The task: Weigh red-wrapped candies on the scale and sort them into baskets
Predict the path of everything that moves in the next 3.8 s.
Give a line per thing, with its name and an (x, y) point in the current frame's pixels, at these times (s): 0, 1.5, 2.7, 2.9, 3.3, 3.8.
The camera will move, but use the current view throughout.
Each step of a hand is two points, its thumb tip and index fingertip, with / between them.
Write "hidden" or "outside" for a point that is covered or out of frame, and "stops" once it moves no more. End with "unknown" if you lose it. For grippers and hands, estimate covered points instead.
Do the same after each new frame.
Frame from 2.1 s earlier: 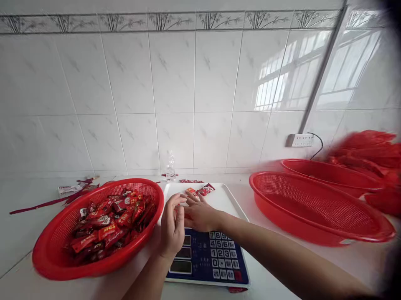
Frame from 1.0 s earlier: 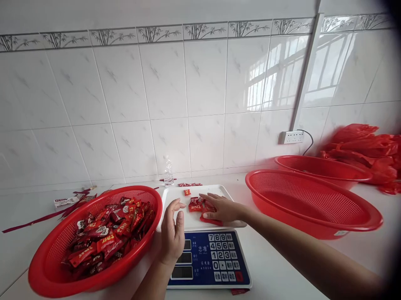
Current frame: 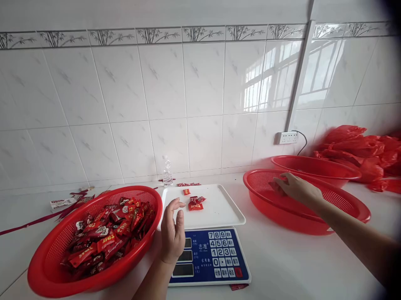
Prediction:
red candy with yellow lettering: (195, 206) (194, 202) (217, 209) (217, 209) (212, 209) (238, 188)
left hand: (179, 211)/(181, 201) (181, 214)/(182, 202) (182, 214)/(183, 201) (182, 214)/(183, 202) (187, 214)/(190, 206) (188, 215)/(192, 209)

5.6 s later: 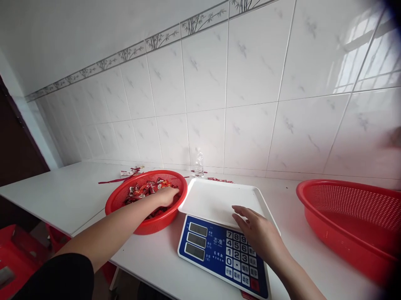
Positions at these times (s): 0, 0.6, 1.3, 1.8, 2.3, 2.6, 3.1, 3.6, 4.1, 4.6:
red packet with black and white lettering: hidden (175, 178) (239, 200) stops
red and yellow candy packet: hidden (174, 173) (224, 199) (225, 205) (220, 204) stops
red and gold candy packet: hidden hidden hidden hidden hidden (171, 197) (173, 190) (201, 195) (203, 194) (205, 194)
left hand: (179, 194)/(178, 192) (176, 173)/(178, 170) (222, 200)/(222, 195) (231, 217)/(228, 203) (201, 187)/(204, 183) (172, 205)/(176, 194) (169, 194)/(175, 184) (205, 185)/(208, 176) (220, 187)/(216, 179) (208, 176)/(206, 172)

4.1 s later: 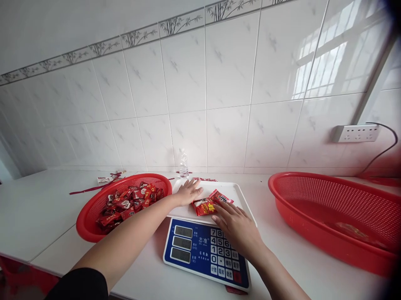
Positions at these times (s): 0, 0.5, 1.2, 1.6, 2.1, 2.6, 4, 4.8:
red and gold candy packet: (187, 196) (189, 195) (197, 196) (157, 200) (148, 217) (148, 217) hidden hidden
red packet with large black character: hidden hidden hidden hidden hidden hidden (196, 186) (207, 175)
left hand: (203, 188)/(200, 180) (191, 177)/(190, 173) (194, 203)/(203, 194) (156, 196)/(164, 189) (160, 203)/(160, 200) (164, 203)/(165, 200) (192, 182)/(192, 182) (187, 163)/(203, 170)
right hand: (214, 216)/(212, 205) (214, 216)/(212, 207) (214, 216)/(212, 206) (214, 217)/(212, 206) (214, 217)/(213, 206) (214, 216)/(212, 206) (217, 209)/(212, 199) (223, 173)/(207, 167)

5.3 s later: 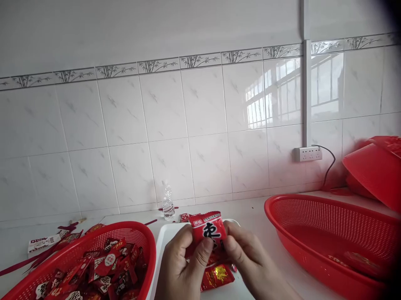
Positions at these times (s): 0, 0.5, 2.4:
red packet with large black character: (208, 231) (219, 242) (227, 258)
left hand: (212, 235)/(216, 225) (227, 243)/(238, 237) (207, 227)/(208, 215)
right hand: (221, 233)/(214, 253) (220, 231)/(221, 260) (233, 226)/(222, 204)

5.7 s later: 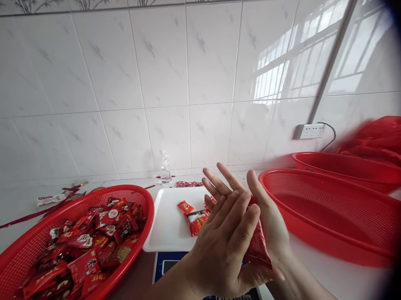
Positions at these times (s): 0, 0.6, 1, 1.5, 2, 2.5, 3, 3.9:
red packet with large black character: (257, 238) (209, 206) (220, 215) (225, 216) (229, 230) (242, 230) (245, 229) (236, 221)
left hand: (278, 276)/(260, 205) (187, 190)/(204, 188) (210, 201)/(216, 216) (217, 217)/(224, 216) (225, 228)/(230, 231) (233, 235)/(237, 226) (234, 231)/(239, 220) (231, 226)/(229, 218)
right hand: (253, 173)/(215, 160) (254, 178)/(221, 196) (228, 205)/(227, 231) (236, 217)/(233, 222) (230, 226)/(231, 234) (233, 226)/(239, 235) (236, 222)/(243, 238) (235, 223)/(237, 234)

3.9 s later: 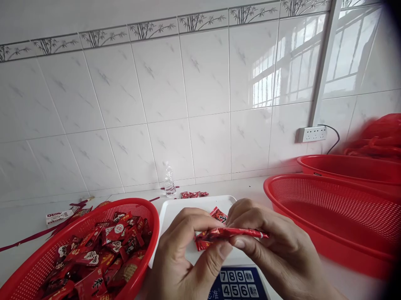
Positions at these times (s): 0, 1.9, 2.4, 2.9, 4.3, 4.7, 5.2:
red packet with large black character: (234, 233) (235, 240) (225, 230) (224, 226) (229, 224) (224, 220) (218, 229)
right hand: (233, 236)/(236, 246) (236, 269)/(208, 272) (227, 238)/(229, 263) (234, 228)/(235, 256) (236, 220)/(230, 247) (233, 226)/(232, 244) (228, 237)/(233, 260)

